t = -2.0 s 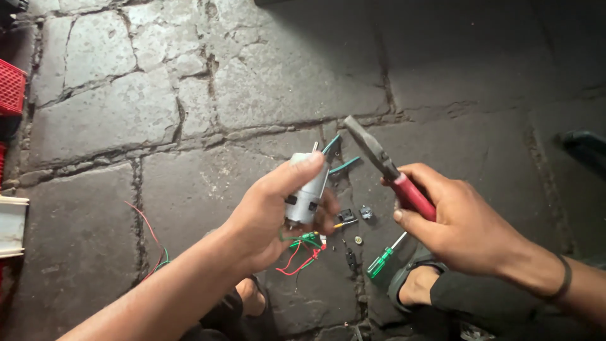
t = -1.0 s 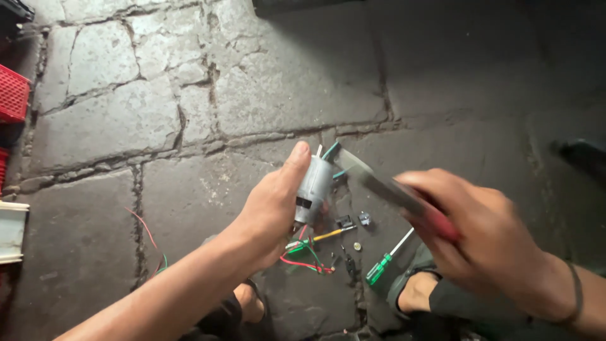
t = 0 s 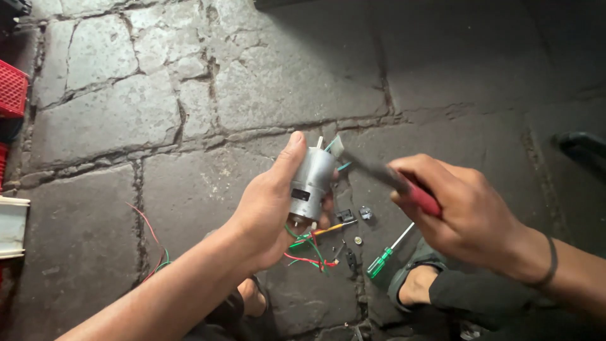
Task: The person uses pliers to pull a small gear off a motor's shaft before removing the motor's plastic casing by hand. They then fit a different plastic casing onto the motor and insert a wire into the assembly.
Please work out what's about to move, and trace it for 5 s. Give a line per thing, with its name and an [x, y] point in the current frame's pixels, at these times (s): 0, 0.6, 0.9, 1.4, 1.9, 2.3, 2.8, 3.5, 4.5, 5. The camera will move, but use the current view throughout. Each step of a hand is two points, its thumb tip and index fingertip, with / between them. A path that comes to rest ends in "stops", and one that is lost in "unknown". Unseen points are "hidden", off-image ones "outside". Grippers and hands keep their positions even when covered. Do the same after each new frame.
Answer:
red-handled pliers: [400, 183] [385, 207] [390, 186] [394, 186] [413, 183] [414, 204] [395, 181] [419, 168] [395, 215] [395, 219]
left hand: [295, 138]/[329, 174] [296, 136]/[326, 167] [291, 135]/[323, 171] [293, 136]/[323, 177] [290, 131]/[325, 176] [298, 143]/[325, 165] [299, 141]/[328, 174] [305, 146]/[331, 179] [286, 187]/[307, 159] [287, 182]/[310, 160]
right hand: [401, 200]/[393, 174] [387, 206]/[381, 194] [401, 201]/[393, 180] [397, 198]/[392, 178] [401, 197]/[401, 170] [405, 205]/[399, 175] [398, 195]/[392, 178] [403, 185]/[403, 167] [410, 244]/[377, 221] [405, 245]/[378, 211]

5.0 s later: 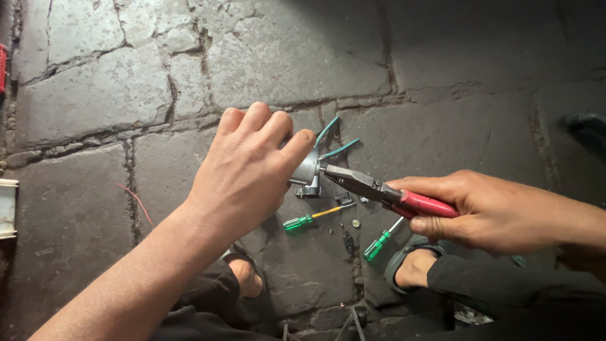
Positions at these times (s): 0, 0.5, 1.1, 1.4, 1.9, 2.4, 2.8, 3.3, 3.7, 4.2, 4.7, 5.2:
silver DC motor with red and green wires: [299, 168] [294, 164] [301, 195] [306, 183] [305, 168] [304, 155] [310, 165] [301, 151] [307, 150] [307, 144] [310, 151] [305, 160]
red-handled pliers: [396, 199] [402, 186] [410, 187] [414, 178] [407, 167] [440, 128] [386, 181] [422, 132] [416, 129] [435, 108] [475, 122] [385, 177]
left hand: [280, 160]/[305, 135] [294, 187]/[295, 143] [303, 169]/[313, 185] [322, 176]/[318, 179] [331, 202]/[315, 151] [312, 176]/[298, 123] [313, 188]/[297, 122] [309, 183]/[296, 145] [328, 175]/[314, 149] [329, 172]/[298, 125] [325, 176]/[311, 149] [320, 187]/[300, 158]
right hand: [405, 226]/[377, 191] [431, 209]/[386, 167] [448, 206]/[393, 161] [421, 188]/[393, 155] [411, 194]/[398, 142] [422, 154]/[412, 128] [395, 213]/[391, 203] [403, 168]/[400, 153] [387, 181]/[395, 150] [423, 162]/[410, 125] [422, 170]/[450, 115] [398, 218]/[380, 180]

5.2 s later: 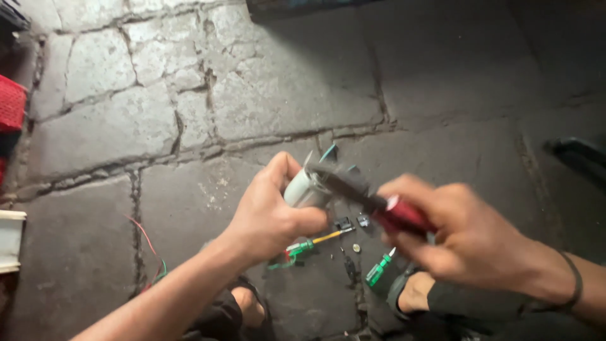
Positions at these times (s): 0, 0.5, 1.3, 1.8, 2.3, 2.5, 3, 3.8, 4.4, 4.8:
silver DC motor with red and green wires: [304, 190] [304, 185] [308, 200] [315, 199] [315, 207] [321, 214] [319, 202] [317, 208] [317, 195] [313, 200]
red-handled pliers: [377, 206] [398, 176] [398, 178] [405, 183] stops
left hand: [318, 215]/[299, 189] [313, 207]/[303, 182] [316, 203]/[326, 206] [334, 193]/[341, 194] [312, 172]/[336, 201] [325, 200]/[324, 183] [325, 178]/[328, 189] [325, 187]/[330, 190] [284, 151]/[334, 188] [305, 164]/[335, 192]
right hand: [390, 243]/[372, 208] [403, 186]/[381, 157] [401, 188]/[391, 160] [395, 197]/[401, 174] [396, 196]/[405, 178] [397, 198]/[401, 178] [398, 196]/[402, 180] stops

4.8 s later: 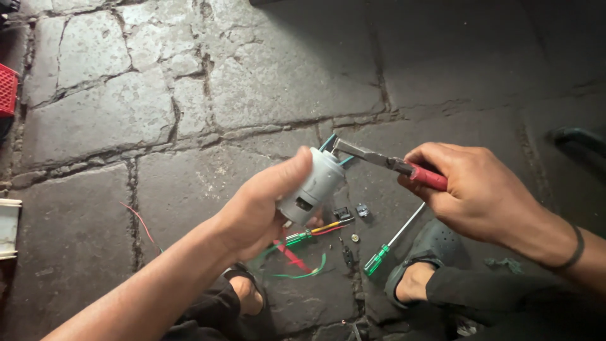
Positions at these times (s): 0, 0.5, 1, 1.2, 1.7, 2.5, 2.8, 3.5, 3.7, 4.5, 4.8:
red-handled pliers: [409, 170] [406, 172] [409, 167] [407, 167] [406, 168] [405, 167] [407, 168] [406, 169] [406, 168] [398, 178] [409, 159]
left hand: [302, 149]/[334, 179] [326, 188]/[326, 176] [322, 169]/[340, 169] [327, 180]/[331, 176] [310, 154]/[327, 177] [319, 156]/[323, 174] [288, 134]/[342, 178] [284, 136]/[334, 180] [296, 141]/[331, 172] [296, 139]/[330, 177] [291, 143]/[313, 169]
right hand: [401, 183]/[405, 164] [395, 185]/[400, 168] [399, 182]/[407, 172] [399, 182]/[404, 167] [397, 182]/[406, 175] [397, 182]/[401, 172] [396, 180]/[402, 170] [393, 183]/[400, 170] [400, 183]/[404, 177] [389, 198]/[406, 206] [395, 183]/[401, 156]

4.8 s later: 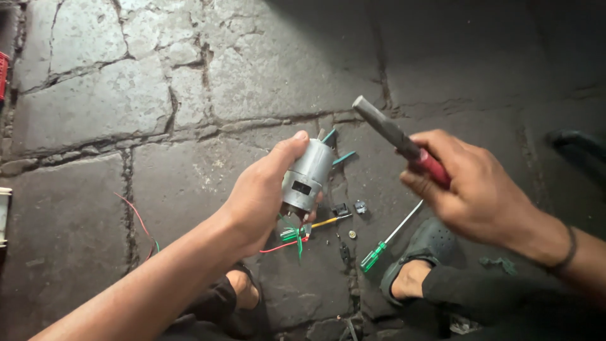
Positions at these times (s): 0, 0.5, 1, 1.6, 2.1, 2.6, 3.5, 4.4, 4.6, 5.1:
silver DC motor with red and green wires: [307, 175] [311, 182] [315, 185] [314, 183] [306, 178] [307, 178] [306, 191] [315, 204] [316, 203] [322, 212]
red-handled pliers: [417, 156] [400, 167] [437, 156] [409, 186] [474, 175] [410, 179] [413, 184] [410, 179] [412, 179] [491, 256]
left hand: [298, 137]/[318, 164] [305, 142]/[324, 175] [307, 147]/[325, 176] [316, 146]/[318, 178] [310, 141]/[317, 171] [314, 142]/[320, 166] [303, 146]/[318, 188] [296, 140]/[333, 205] [295, 138]/[338, 200] [300, 143]/[348, 190]
right hand: [402, 180]/[409, 152] [412, 179]/[415, 159] [419, 173]/[427, 139] [417, 190]/[417, 169] [460, 185]/[470, 144] [410, 191]/[413, 167] [411, 202]/[408, 171] [405, 204]/[379, 184] [400, 202]/[377, 179] [452, 223]/[445, 190]

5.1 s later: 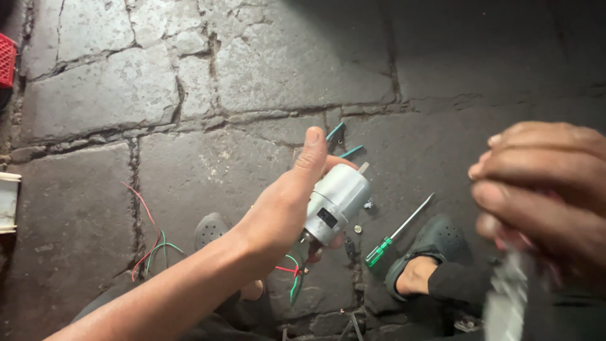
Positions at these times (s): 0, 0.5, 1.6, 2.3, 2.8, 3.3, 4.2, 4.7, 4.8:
silver DC motor with red and green wires: [334, 204] [331, 201] [311, 171] [307, 162] [304, 165] [307, 167] [301, 165] [304, 167] [307, 166]
red-handled pliers: [514, 254] [430, 191] [430, 280] [388, 205] [410, 282] [402, 251] [400, 253] [380, 194] [419, 268]
left hand: [315, 131]/[361, 182] [319, 141]/[346, 185] [268, 118]/[324, 138] [256, 104]/[323, 130] [246, 98]/[324, 132] [266, 110]/[325, 135] [257, 110]/[314, 129] [265, 108]/[321, 130] [267, 108]/[322, 132]
right hand: [470, 219]/[468, 183] [437, 195]/[424, 162] [400, 267]/[413, 252] [388, 224]/[392, 209] [404, 262]/[412, 257] [395, 241]/[402, 239] [415, 250]/[401, 238] [371, 222]/[384, 206] [394, 262]/[411, 254]

